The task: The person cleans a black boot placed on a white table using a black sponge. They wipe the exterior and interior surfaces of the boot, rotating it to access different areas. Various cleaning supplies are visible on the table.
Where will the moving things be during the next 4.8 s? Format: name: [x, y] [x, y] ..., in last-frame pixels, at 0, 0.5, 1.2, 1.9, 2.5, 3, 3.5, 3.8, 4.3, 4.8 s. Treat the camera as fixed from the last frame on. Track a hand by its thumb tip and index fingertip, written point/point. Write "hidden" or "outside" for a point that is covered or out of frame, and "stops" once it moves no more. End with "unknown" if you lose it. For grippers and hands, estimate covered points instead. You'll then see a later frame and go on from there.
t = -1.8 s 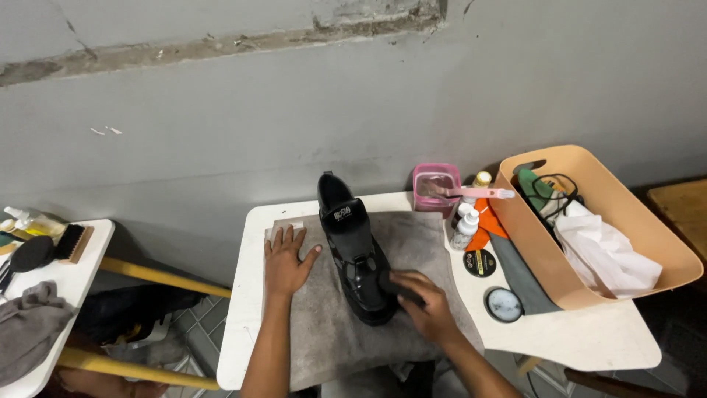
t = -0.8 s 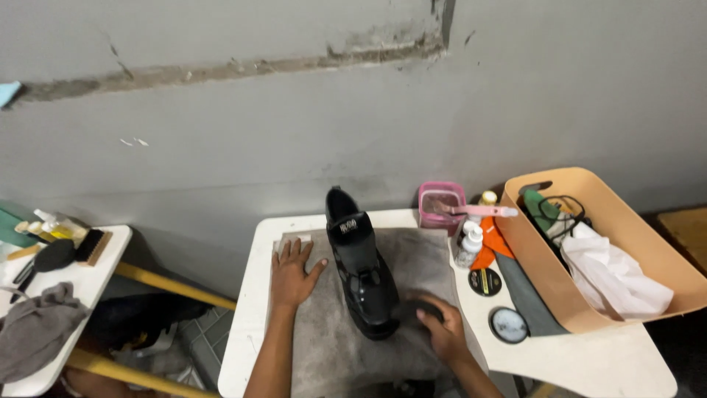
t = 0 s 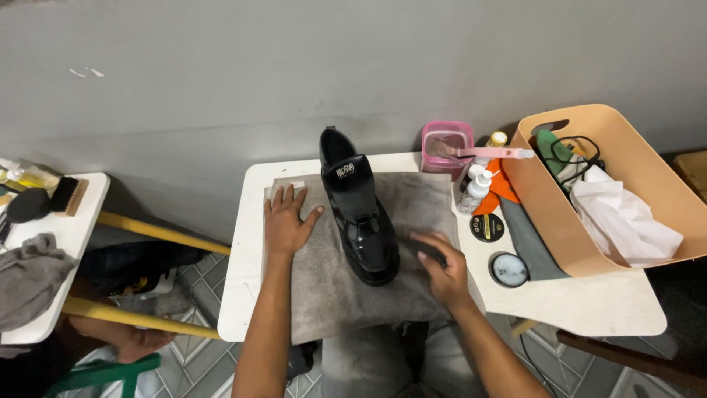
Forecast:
black boot: [358, 208] [358, 208] [358, 208] [358, 208] [358, 208] [358, 208] [357, 209] [343, 198] [327, 202] [327, 202]
round black sponge: [423, 250] [382, 248] [410, 273] [393, 302] [438, 290] [515, 286] [513, 283] [515, 283] [518, 283] [471, 270]
left hand: [323, 207]/[306, 190] [325, 206]/[308, 188] [324, 208]/[307, 189] [320, 211]/[305, 189] [317, 211]/[304, 190] [404, 299]/[316, 252] [391, 282]/[314, 244] [358, 274]/[280, 226] [329, 303]/[279, 260] [431, 335]/[398, 277]
right hand: [419, 252]/[411, 234] [387, 256]/[373, 234] [406, 277]/[392, 263] [394, 311]/[383, 287] [441, 302]/[432, 279] [519, 301]/[508, 277] [516, 296]/[509, 276] [520, 295]/[509, 275] [524, 296]/[513, 275] [470, 275]/[465, 257]

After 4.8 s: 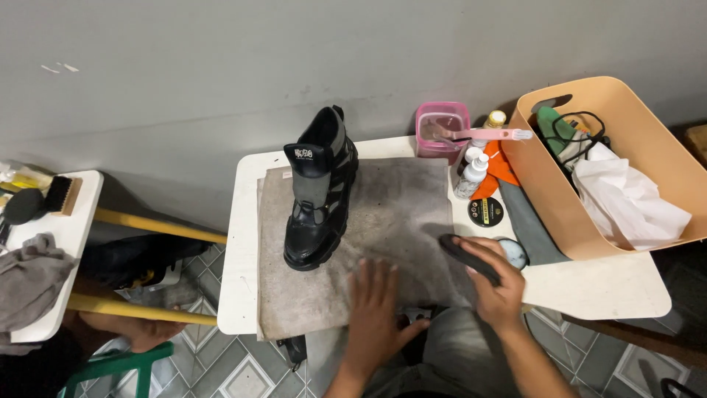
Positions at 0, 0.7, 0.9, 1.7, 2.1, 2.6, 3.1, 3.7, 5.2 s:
round black sponge: [468, 258] [459, 252] [419, 244] [381, 218] [386, 207] [392, 206] stops
left hand: [430, 322]/[395, 266] [405, 326]/[395, 297] [330, 294]/[319, 287] [325, 271]/[287, 245] [385, 321]/[380, 287] [393, 310]/[398, 280] [394, 306]/[397, 278] [399, 306]/[399, 284] [386, 256]/[381, 250]
right hand: [468, 263]/[462, 245] [465, 260]/[462, 241] [418, 251]/[408, 235] [382, 221]/[378, 208] [395, 205]/[386, 201] [401, 203]/[392, 201] stops

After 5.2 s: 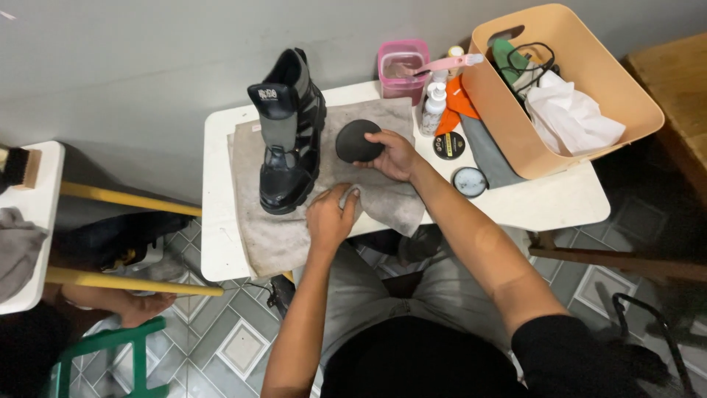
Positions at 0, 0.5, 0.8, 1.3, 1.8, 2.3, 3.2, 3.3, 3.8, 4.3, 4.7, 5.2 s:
round black sponge: [358, 142] [357, 142] [358, 141] [357, 141] [359, 141] [359, 141] [359, 141] [358, 141] [362, 140] [346, 109] [320, 150] [333, 116]
left hand: [355, 188]/[350, 186] [348, 185]/[346, 184] [350, 188]/[347, 186] [354, 193]/[350, 188] [356, 193]/[351, 189] [356, 194]/[351, 190] [350, 191]/[350, 192] [350, 190]/[350, 193] [370, 219]/[358, 226] [355, 253]/[340, 231] [308, 201]/[256, 177] [308, 198]/[258, 176]
right hand: [364, 136]/[355, 135] [362, 136]/[353, 134] [364, 136]/[354, 134] [364, 135]/[353, 134] [366, 135]/[354, 134] [366, 135]/[353, 133] [364, 136]/[352, 134] [364, 136]/[353, 134] [370, 135]/[358, 131] [344, 113]/[337, 95] [336, 158]/[316, 145] [334, 123]/[330, 106]

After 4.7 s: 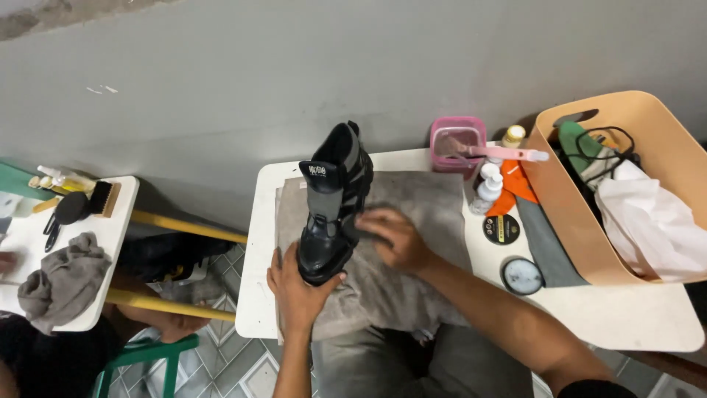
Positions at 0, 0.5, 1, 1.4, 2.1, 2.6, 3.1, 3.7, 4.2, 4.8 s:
round black sponge: [362, 229] [379, 191] [374, 197] [382, 192] [359, 247] [359, 244] [359, 266] [367, 246] [375, 212] [368, 222]
right hand: [378, 237]/[359, 224] [380, 200]/[378, 179] [376, 206]/[369, 184] [390, 201]/[383, 180] [364, 250]/[350, 242] [361, 244]/[348, 235] [358, 270]/[351, 263] [376, 249]/[361, 249] [379, 215]/[368, 201] [369, 226]/[360, 211]

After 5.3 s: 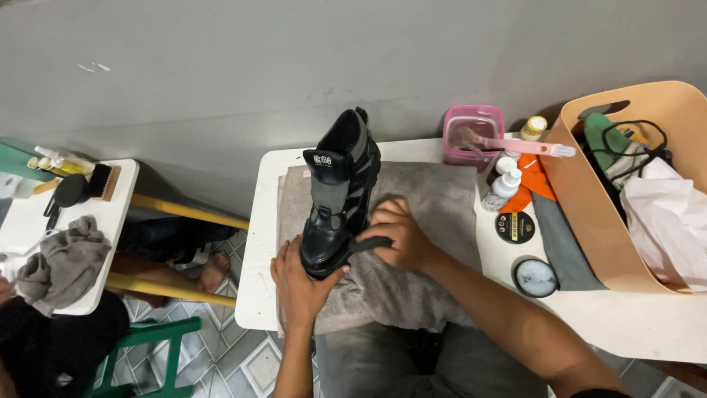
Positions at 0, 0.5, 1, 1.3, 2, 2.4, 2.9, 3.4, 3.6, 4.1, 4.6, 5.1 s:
round black sponge: [370, 243] [362, 243] [310, 262] [347, 262] [382, 219] [360, 245] [373, 220] [399, 180] [401, 182] [435, 245] [540, 286] [528, 286]
left hand: [349, 268]/[303, 236] [350, 270]/[303, 238] [345, 267]/[304, 240] [344, 270]/[303, 238] [346, 272]/[302, 240] [348, 273]/[303, 241] [349, 273]/[301, 240] [325, 279]/[287, 234] [308, 274]/[278, 237] [354, 288]/[345, 273] [433, 353]/[413, 297] [428, 347]/[411, 296]
right hand: [377, 243]/[359, 241] [362, 242]/[359, 238] [315, 260]/[304, 256] [357, 263]/[349, 267] [397, 234]/[383, 217] [362, 255]/[357, 247] [375, 222]/[374, 220] [408, 176]/[401, 178] [413, 175]/[405, 179] [438, 260]/[429, 236] [540, 311]/[539, 283] [532, 309]/[519, 282]

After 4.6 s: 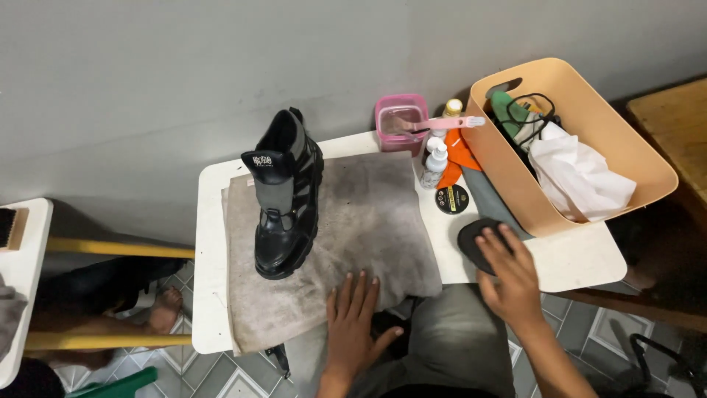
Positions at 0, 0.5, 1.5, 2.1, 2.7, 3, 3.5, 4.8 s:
round black sponge: [482, 242] [473, 247] [481, 240] [465, 278] [403, 243] [309, 178] [316, 186] [308, 267]
left hand: [402, 328]/[375, 280] [397, 323]/[374, 279] [288, 266]/[278, 249] [283, 198]/[205, 175] [289, 269]/[253, 249] [302, 276]/[256, 246] [301, 271]/[254, 246] [293, 272]/[250, 245]
right hand: [486, 265]/[480, 239] [480, 267]/[465, 244] [500, 258]/[482, 227] [469, 285]/[466, 263] [404, 253]/[393, 231] [331, 188]/[298, 176] [322, 200]/[311, 174] [313, 270]/[303, 270]

